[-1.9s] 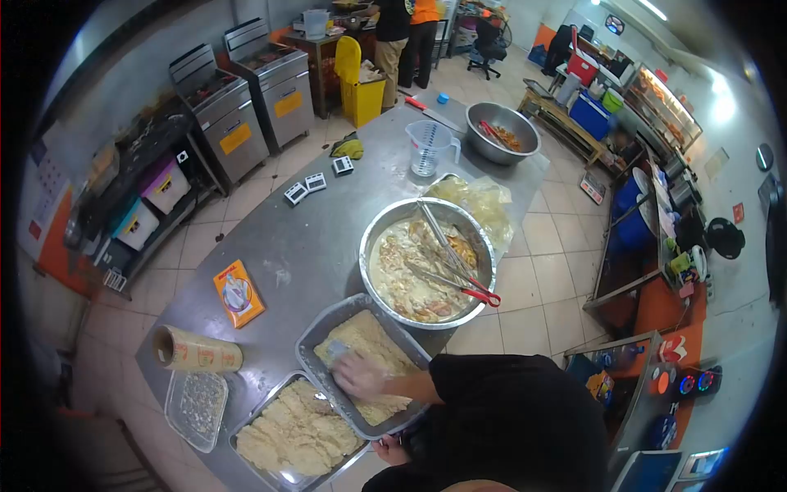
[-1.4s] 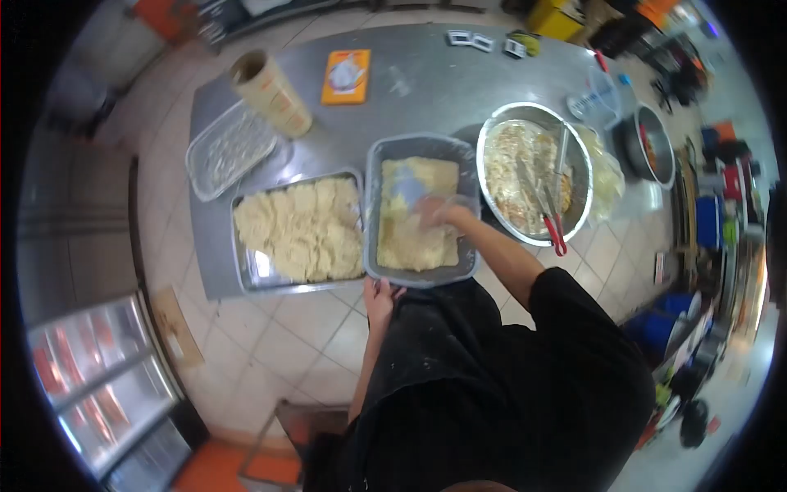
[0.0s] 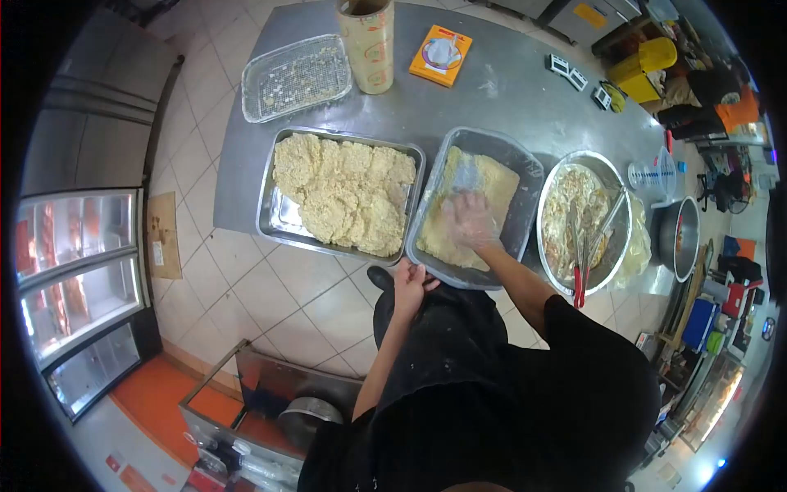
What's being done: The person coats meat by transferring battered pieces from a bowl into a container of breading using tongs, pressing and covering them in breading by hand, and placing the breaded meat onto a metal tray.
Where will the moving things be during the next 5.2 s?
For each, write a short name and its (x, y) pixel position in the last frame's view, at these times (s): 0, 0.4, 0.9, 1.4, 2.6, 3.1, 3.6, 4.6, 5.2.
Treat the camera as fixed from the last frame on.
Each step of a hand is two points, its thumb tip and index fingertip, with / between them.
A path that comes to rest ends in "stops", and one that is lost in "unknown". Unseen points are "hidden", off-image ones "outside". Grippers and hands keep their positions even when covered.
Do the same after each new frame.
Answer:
coated meat piece: (464, 230) (464, 230) (464, 230) (464, 230) (464, 230) (464, 230) (464, 230) (464, 230) (470, 209)
right hand: (450, 205)/(458, 194) (450, 187)/(455, 188) (444, 194)/(457, 179) (446, 212)/(454, 190) (450, 221)/(449, 230) (464, 163)/(472, 164) (447, 173)/(453, 176) (446, 199)/(452, 178) (468, 205)/(462, 188)

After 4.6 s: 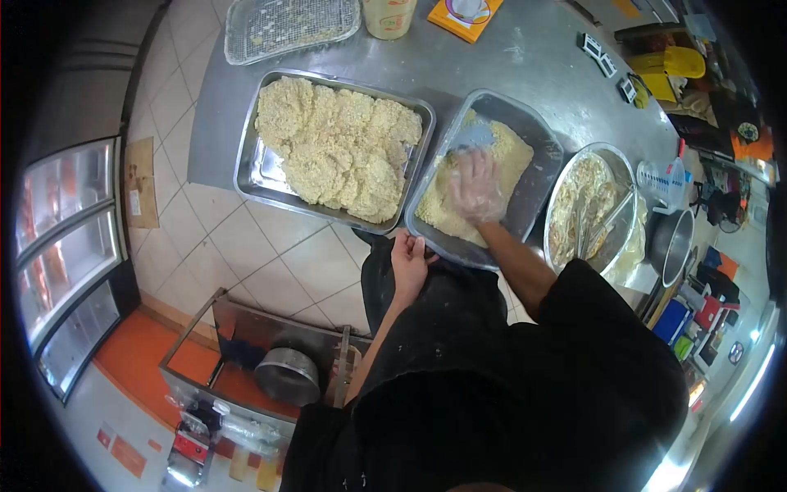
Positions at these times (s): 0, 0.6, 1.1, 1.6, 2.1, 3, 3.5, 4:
gray plastic breading tub: (483, 178) (482, 170) (482, 158) (488, 160) stops
red-handled metal tongs: (582, 234) hidden hidden hidden hidden (584, 253) (580, 270) (580, 282)
coated meat piece: (467, 197) (484, 204) (511, 225) (318, 176) (276, 134) (287, 110) stops
left hand: (420, 238)/(422, 231) (422, 230)/(425, 226) (421, 220)/(424, 215) (295, 307)/(298, 300) (373, 343)/(375, 341) (324, 288)/(325, 285) stops
right hand: (454, 170)/(464, 148) (474, 177)/(470, 157) (523, 174)/(529, 147) (348, 132)/(350, 94) (294, 139)/(298, 119) (581, 262)/(590, 264) (588, 287)/(592, 286) (585, 302)/(587, 300)

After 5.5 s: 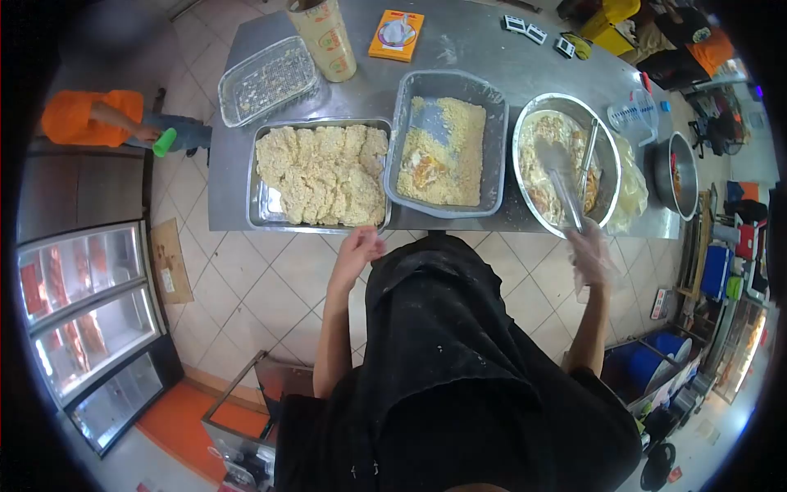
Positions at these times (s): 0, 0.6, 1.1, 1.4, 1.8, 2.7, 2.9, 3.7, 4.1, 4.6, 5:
coated meat piece: (424, 169) (424, 169) (424, 169) (433, 177) (435, 143) (427, 176) (427, 176) (427, 176) (451, 188) (440, 128) (438, 110)
left hand: (374, 233)/(377, 233) (392, 196)/(393, 193) (396, 197)/(397, 193) (396, 196)/(397, 193) (395, 197)/(396, 194) (395, 202)/(388, 195) (392, 199)/(388, 194) (395, 202)/(386, 196) (401, 202)/(400, 198) stops
right hand: (567, 228)/(570, 231) (440, 110)/(446, 109) (461, 142)/(459, 154) (416, 160)/(420, 163) (455, 133)/(453, 137) (417, 154)/(420, 146) (416, 150)/(425, 158) (427, 155)/(434, 146) (439, 183)/(447, 169) (472, 156)/(475, 155) (423, 155)/(409, 163)

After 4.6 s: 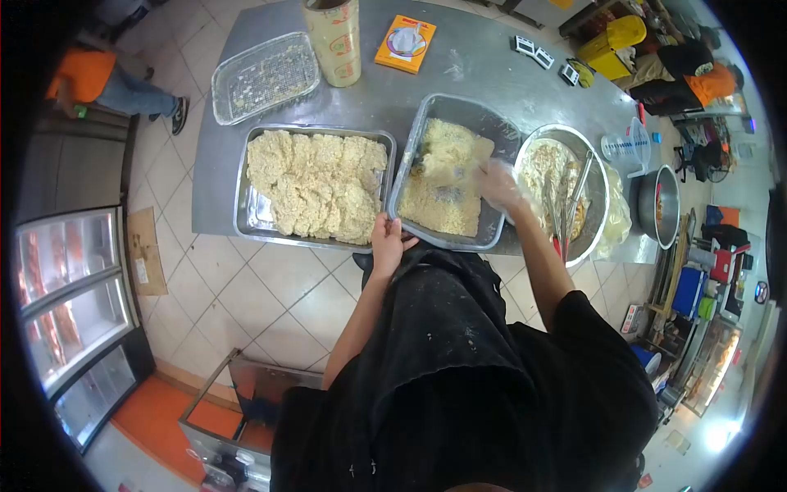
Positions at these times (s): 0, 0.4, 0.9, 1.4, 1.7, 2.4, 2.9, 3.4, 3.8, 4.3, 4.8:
coated meat piece: (448, 156) (451, 141) (451, 141) (451, 141) (451, 141) (451, 141) (444, 194) (447, 138) (428, 176) stops
right hand: (472, 183)/(474, 180) (423, 177)/(408, 183) (425, 164)/(431, 146) (428, 147)/(432, 146) (426, 146)/(428, 145) (420, 166)/(430, 153) (441, 185)/(448, 177) (474, 179)/(472, 170) (421, 176)/(417, 188) (429, 136)/(437, 126) (428, 141)/(435, 149)

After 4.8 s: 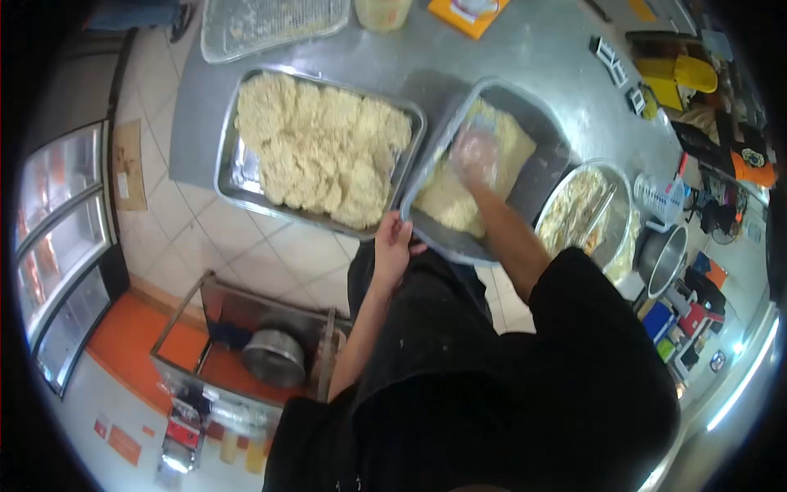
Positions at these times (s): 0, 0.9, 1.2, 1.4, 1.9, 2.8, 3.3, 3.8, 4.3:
coated meat piece: (455, 194) (455, 194) (455, 194) (467, 207) (466, 190) stops
right hand: (465, 127)/(469, 135) (458, 161)/(468, 143) (482, 145)/(490, 140) (476, 196)/(487, 170) (492, 207)/(499, 192) (472, 157)/(483, 149) (488, 136)/(495, 140) (462, 157)/(474, 145) (458, 164)/(469, 142)

